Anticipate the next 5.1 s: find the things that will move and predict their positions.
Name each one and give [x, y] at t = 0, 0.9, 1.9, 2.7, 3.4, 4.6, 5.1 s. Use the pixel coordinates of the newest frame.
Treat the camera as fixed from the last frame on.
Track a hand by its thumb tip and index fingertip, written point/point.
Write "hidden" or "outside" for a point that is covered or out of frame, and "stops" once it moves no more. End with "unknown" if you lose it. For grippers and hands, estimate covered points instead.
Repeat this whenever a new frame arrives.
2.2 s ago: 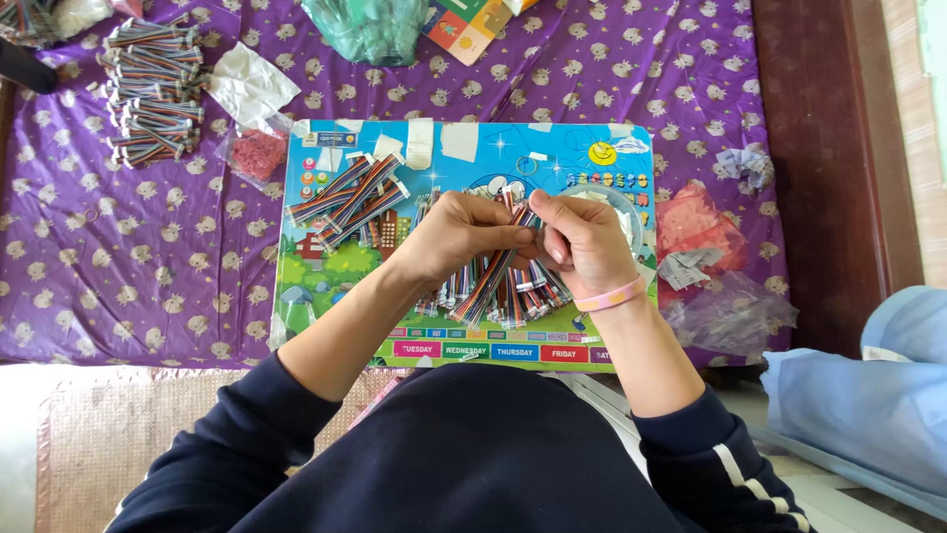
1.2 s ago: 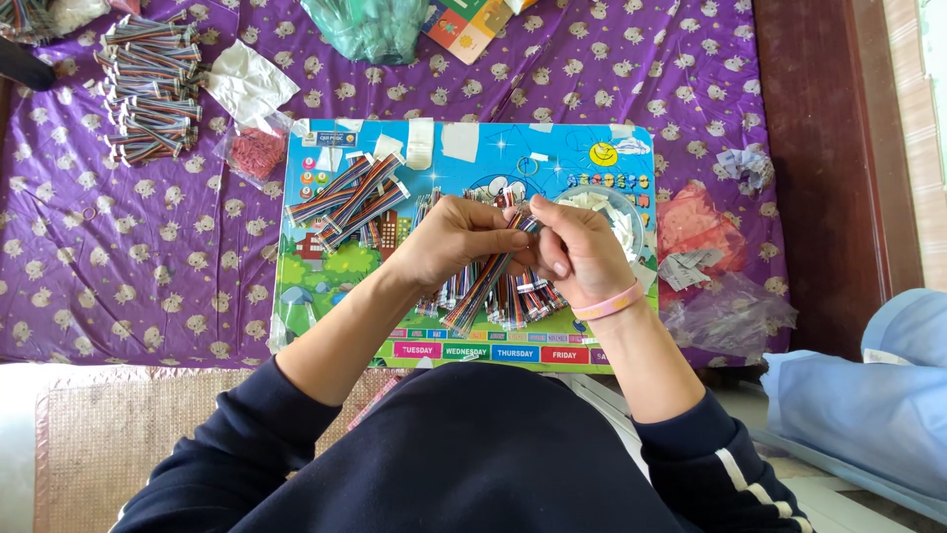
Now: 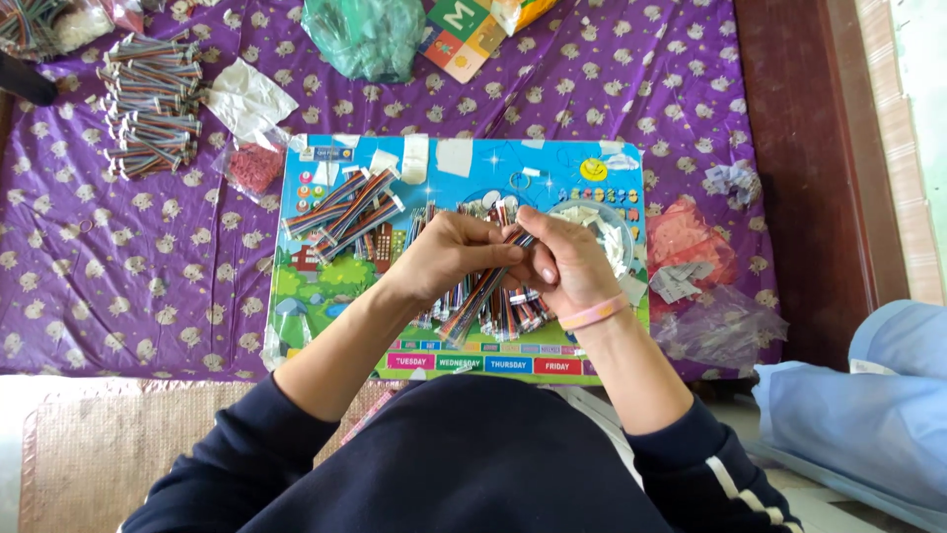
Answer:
multicolored wire harness: [485, 286] [481, 281] [453, 290] [436, 293] [432, 288] [435, 277] [444, 253]
small white plastic connector: hidden hidden hidden [513, 266] [509, 263] [506, 263] [515, 244]
left hand: [517, 250]/[515, 260] [512, 243]/[507, 252] [495, 271]/[500, 280] [494, 283]/[495, 290] [492, 282]/[495, 287] [490, 270]/[495, 284] [493, 249]/[488, 268]
right hand: [514, 198]/[546, 268] [526, 205]/[551, 269] [513, 265]/[500, 243] [525, 271]/[512, 257] [518, 267]/[508, 254] [502, 269]/[502, 260] [515, 253]/[515, 243]

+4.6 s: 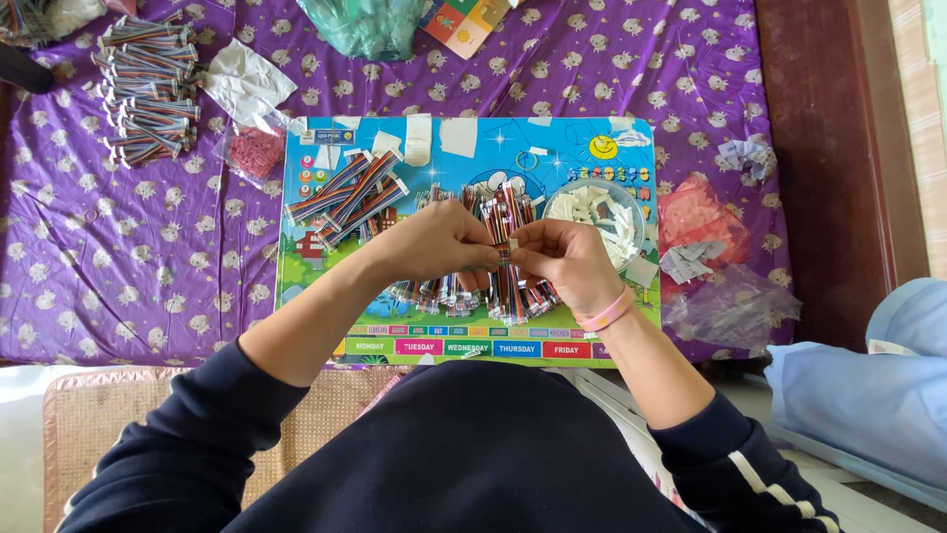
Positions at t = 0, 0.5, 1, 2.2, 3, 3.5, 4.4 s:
multicolored wire harness: [441, 262] [449, 237] [345, 189] hidden hidden hidden hidden
multicolored wire harness: hidden hidden hidden hidden [510, 188] [464, 168] [484, 156]
small white plastic connector: [513, 247] [523, 226] hidden hidden hidden hidden hidden
left hand: [498, 255]/[503, 268] [499, 233]/[495, 252] [417, 174]/[411, 174] [468, 171]/[473, 155] [505, 216]/[514, 197] [485, 179]/[497, 195] [512, 196]/[522, 213]
right hand: [510, 253]/[510, 244] [522, 236]/[523, 226] [573, 216]/[572, 207] [568, 211]/[576, 215] [514, 207]/[506, 224] [493, 240]/[489, 250] [502, 240]/[512, 261]

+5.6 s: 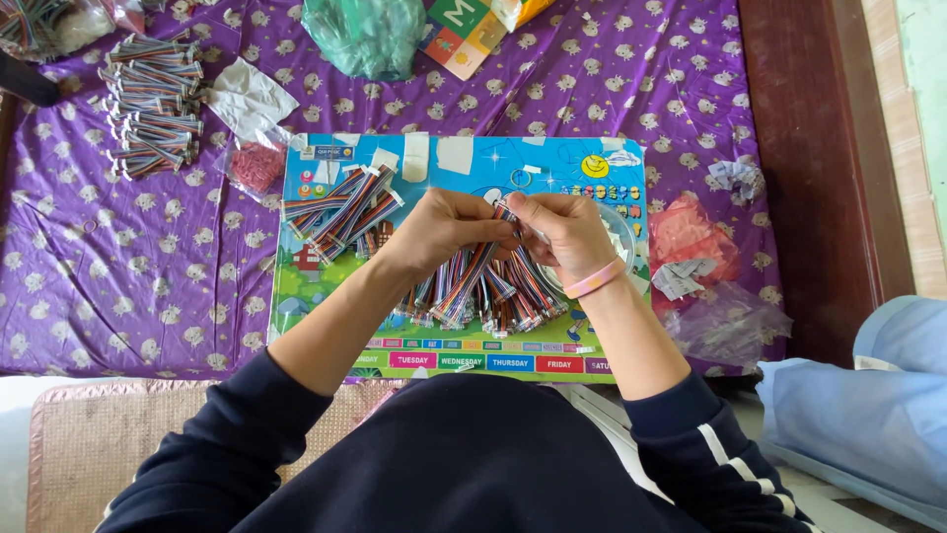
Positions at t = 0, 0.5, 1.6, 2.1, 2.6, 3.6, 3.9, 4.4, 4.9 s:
multicolored wire harness: [473, 265] [463, 265] [451, 252] [451, 251] [441, 244] stops
handful of small white plastic connectors: hidden [545, 237] [547, 244] [554, 243] [568, 250] [561, 250] hidden hidden hidden
left hand: [513, 230]/[508, 234] [508, 213]/[509, 222] [505, 236]/[506, 242] [508, 243]/[511, 247] [498, 239]/[501, 243] [496, 244]/[497, 250] [501, 241]/[500, 250] [500, 235]/[505, 252] [491, 234]/[494, 253]
right hand: [511, 198]/[515, 224] [540, 187]/[523, 197] [518, 223]/[509, 213] [511, 229]/[500, 213] [524, 226]/[513, 215] [518, 233]/[514, 225] [513, 230]/[510, 224] [509, 233]/[510, 226] [508, 239]/[510, 230]

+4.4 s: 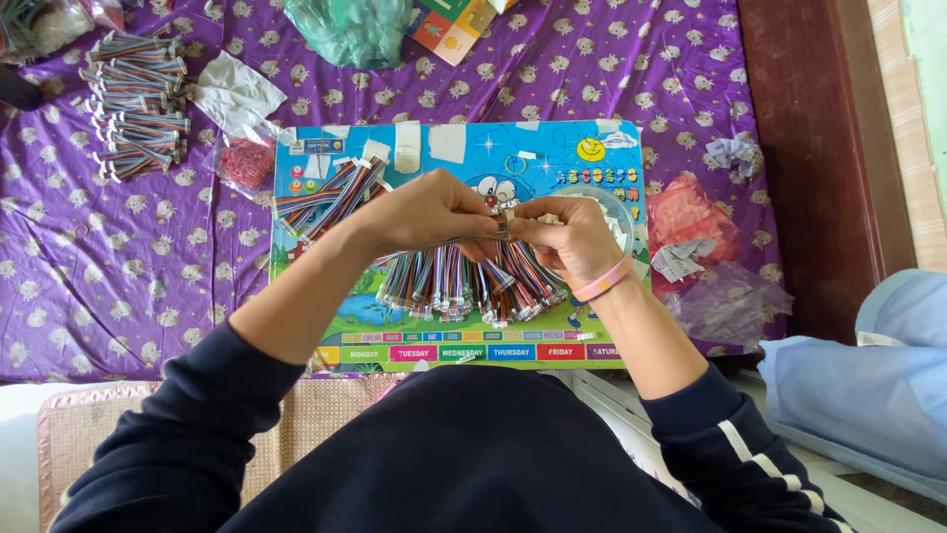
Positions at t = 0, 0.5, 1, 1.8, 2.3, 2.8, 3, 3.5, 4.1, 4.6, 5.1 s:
multicolored wire harness: [434, 241] [433, 238] [444, 228] [442, 225] [439, 226] [439, 227] [434, 230] [336, 203] hidden hidden hidden
multicolored wire harness: hidden hidden hidden hidden hidden hidden hidden hidden [497, 174] [471, 181] [474, 196]
small white plastic connector: [507, 221] [507, 223] [521, 215] [520, 216] [516, 217] [513, 215] [504, 219] [389, 197] hidden hidden hidden
left hand: [496, 226]/[502, 244] [487, 225]/[491, 244] [501, 222]/[507, 223] [493, 238]/[489, 246] [497, 227]/[491, 240] [489, 232]/[479, 241] [493, 235]/[490, 237] [410, 208]/[402, 186] [508, 220]/[512, 231] [494, 198]/[506, 207] [453, 118]/[464, 118]
right hand: [505, 224]/[506, 216] [504, 229]/[507, 220] [526, 216]/[519, 209] [527, 218]/[518, 212] [522, 220]/[513, 215] [514, 223]/[514, 214] [507, 227]/[507, 217] [492, 285]/[508, 281] [501, 244]/[497, 244] [496, 250]/[501, 254] [494, 264]/[499, 273]

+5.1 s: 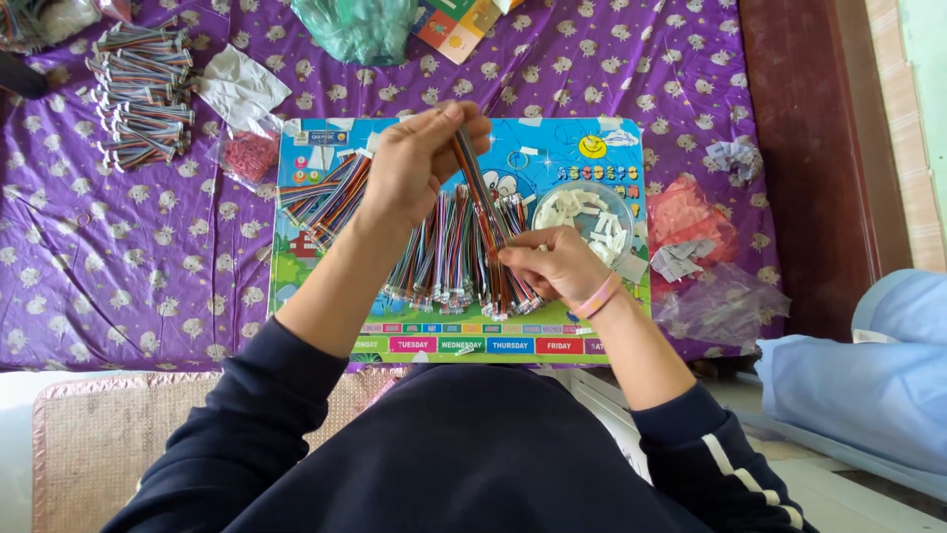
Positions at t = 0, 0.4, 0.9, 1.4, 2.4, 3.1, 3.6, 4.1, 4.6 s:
multicolored wire harness: [478, 184] [479, 267] [470, 253] [463, 252] [465, 258] [452, 243] [457, 249] [442, 243] [438, 244]
handful of small white plastic connectors: hidden hidden hidden [548, 229] [547, 229] [554, 248] [556, 232] [569, 229] [567, 234]
left hand: [460, 106]/[470, 108] [529, 218]/[530, 220] [522, 211]/[525, 223] [513, 211]/[514, 218] [517, 227]/[518, 233] [505, 220]/[507, 224] [510, 239]/[514, 239] [495, 243]/[498, 244] [493, 240]/[497, 245]
right hand: [496, 252]/[501, 262] [526, 185]/[531, 216] [523, 179]/[531, 203] [533, 170]/[515, 202] [531, 213]/[520, 206] [523, 232]/[511, 221] stops

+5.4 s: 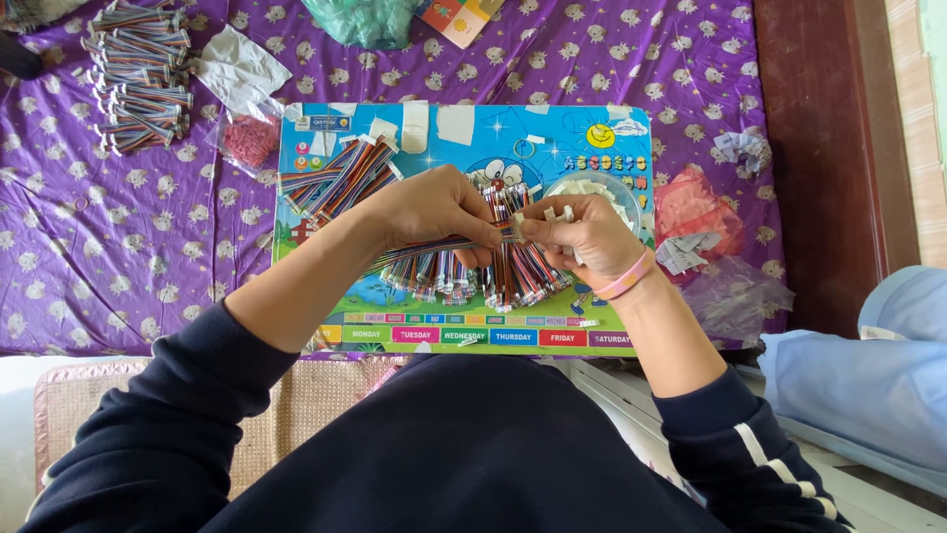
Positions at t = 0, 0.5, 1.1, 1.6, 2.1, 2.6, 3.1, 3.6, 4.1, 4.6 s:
multicolored wire harness: [441, 244] [442, 246] [443, 249] [442, 232] [444, 238] [444, 238] [445, 243] [445, 238] [446, 231] [445, 218]
small white plastic connector: [516, 225] [515, 224] [515, 220] [517, 221] [523, 217] [522, 223] [521, 227] [524, 222] [524, 217] [527, 204]
left hand: [500, 240]/[501, 244] [501, 237]/[502, 245] [508, 228]/[515, 249] [493, 204]/[500, 217] [495, 207]/[505, 219] [497, 206]/[499, 221] [502, 217]/[504, 229] [502, 222]/[509, 231] [518, 225]/[517, 244] [513, 198]/[514, 201]

